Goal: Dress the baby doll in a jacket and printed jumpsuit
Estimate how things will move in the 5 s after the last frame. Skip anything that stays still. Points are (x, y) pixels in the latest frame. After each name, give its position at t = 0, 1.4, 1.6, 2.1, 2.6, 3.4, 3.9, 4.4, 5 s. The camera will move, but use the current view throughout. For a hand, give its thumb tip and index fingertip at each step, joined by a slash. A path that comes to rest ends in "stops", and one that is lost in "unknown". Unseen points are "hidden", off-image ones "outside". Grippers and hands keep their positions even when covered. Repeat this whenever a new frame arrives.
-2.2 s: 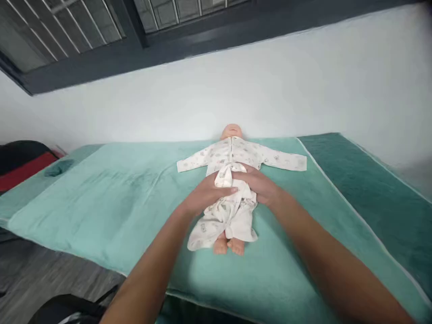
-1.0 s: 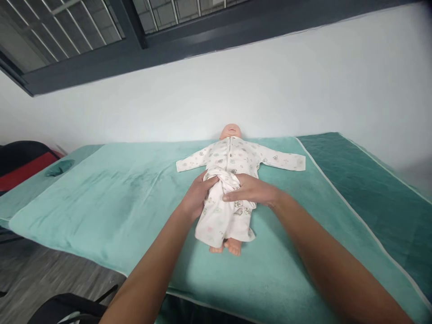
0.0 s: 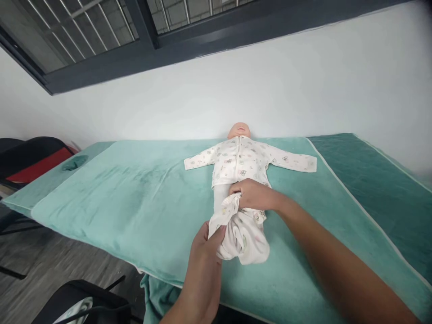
white printed baby pants: (239, 230) (230, 230) (229, 229) (227, 213) (225, 214) (228, 209) stops
left hand: (226, 221)/(228, 214) (207, 213)/(210, 215) (206, 203)/(208, 207) (211, 178)/(214, 178) (212, 208)/(207, 219) (198, 172)/(202, 175) (226, 182)/(228, 174) (192, 155)/(196, 155) (184, 174)/(184, 175)
right hand: (235, 205)/(236, 206) (223, 213)/(232, 213) (225, 218)/(225, 211) (228, 199)/(226, 197) (229, 195)/(224, 193) (251, 177)/(252, 178) (240, 174)/(242, 180) (274, 160)/(274, 163) (319, 192)/(319, 184)

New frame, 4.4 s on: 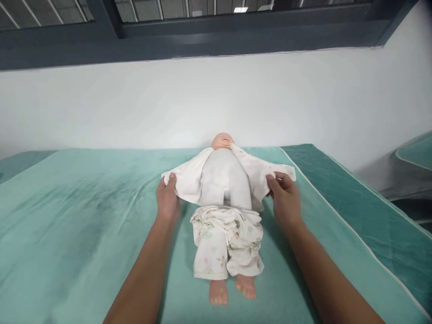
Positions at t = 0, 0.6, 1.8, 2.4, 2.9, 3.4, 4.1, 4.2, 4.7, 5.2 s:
white printed baby pants: (227, 238) (227, 238) (227, 238) (228, 240) (228, 226) (227, 221) (229, 221) (230, 222) (231, 220) (230, 218)
left hand: (175, 174)/(179, 173) (164, 196)/(163, 197) (202, 202)/(202, 204) (202, 212)/(202, 215) (201, 195)/(201, 199) (201, 179)/(199, 180) (212, 189)/(213, 185) (212, 189)/(213, 185) (213, 201)/(216, 188) (215, 191)/(216, 181)
right hand: (268, 176)/(267, 179) (306, 204)/(302, 195) (257, 207)/(254, 207) (252, 217)/(255, 217) (247, 182)/(251, 182) (244, 179)/(248, 182) (247, 190)/(253, 190) (247, 189)/(253, 189) (243, 195)/(243, 190) (241, 190)/(238, 182)

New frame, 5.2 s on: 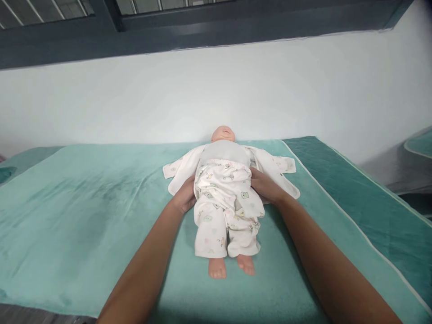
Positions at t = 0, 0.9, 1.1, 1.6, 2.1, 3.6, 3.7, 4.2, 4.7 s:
right hand: (239, 180)/(237, 173) (242, 176)/(237, 170) (245, 175)/(240, 174) (242, 177)/(245, 174) (234, 160)/(240, 164) (244, 166)/(240, 169) (242, 167)/(236, 166) (238, 167)/(233, 160) (239, 171)/(232, 164)

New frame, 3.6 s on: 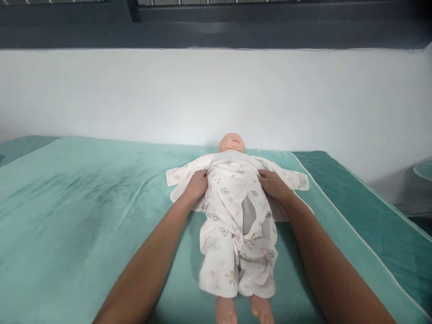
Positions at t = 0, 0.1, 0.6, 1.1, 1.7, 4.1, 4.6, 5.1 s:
left hand: (212, 178)/(217, 179) (215, 180)/(220, 177) (217, 176)/(221, 168) (217, 177)/(221, 167) (222, 177)/(227, 172) unknown
right hand: (255, 179)/(251, 180) (254, 179)/(247, 177) (251, 180)/(245, 171) (252, 184)/(244, 175) (248, 179)/(243, 173) (248, 173)/(245, 171) (252, 171)/(248, 173) (263, 166)/(261, 167)

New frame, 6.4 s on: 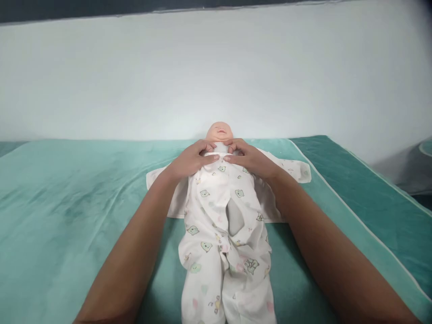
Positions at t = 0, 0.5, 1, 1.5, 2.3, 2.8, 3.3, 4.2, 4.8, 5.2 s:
white printed baby pants: (225, 232) (224, 228) (225, 227) (226, 226) (226, 224) (230, 233) (225, 240) (221, 243) (227, 279) (232, 263)
left hand: (220, 157)/(214, 157) (210, 147)/(202, 151) (208, 149)/(209, 151) (203, 149)/(198, 155) (194, 181)/(197, 166) (190, 319)/(196, 302) outside outside outside outside
right hand: (225, 159)/(230, 157) (230, 148)/(229, 155) (234, 147)/(231, 152) (234, 147)/(234, 153) (249, 179)/(242, 162) outside outside (268, 321)/(259, 311) outside outside

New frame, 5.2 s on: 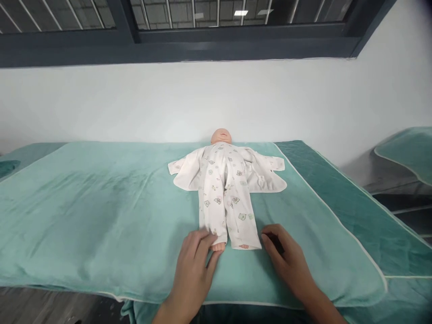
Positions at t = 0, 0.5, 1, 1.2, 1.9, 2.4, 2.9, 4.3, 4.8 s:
left hand: (216, 249)/(218, 238) (195, 212)/(199, 204) (213, 187)/(217, 176) (216, 188)/(215, 176) (207, 195)/(211, 199) (192, 180)/(193, 182) (182, 179)/(177, 179) (184, 177)/(183, 183) (228, 173)/(229, 179)
right hand: (264, 238)/(261, 237) (257, 207)/(251, 195) (240, 191)/(233, 189) (238, 193)/(229, 191) (241, 198)/(237, 201) (259, 185)/(254, 185) (265, 164)/(268, 168) (250, 171)/(251, 180) (225, 145)/(221, 146)

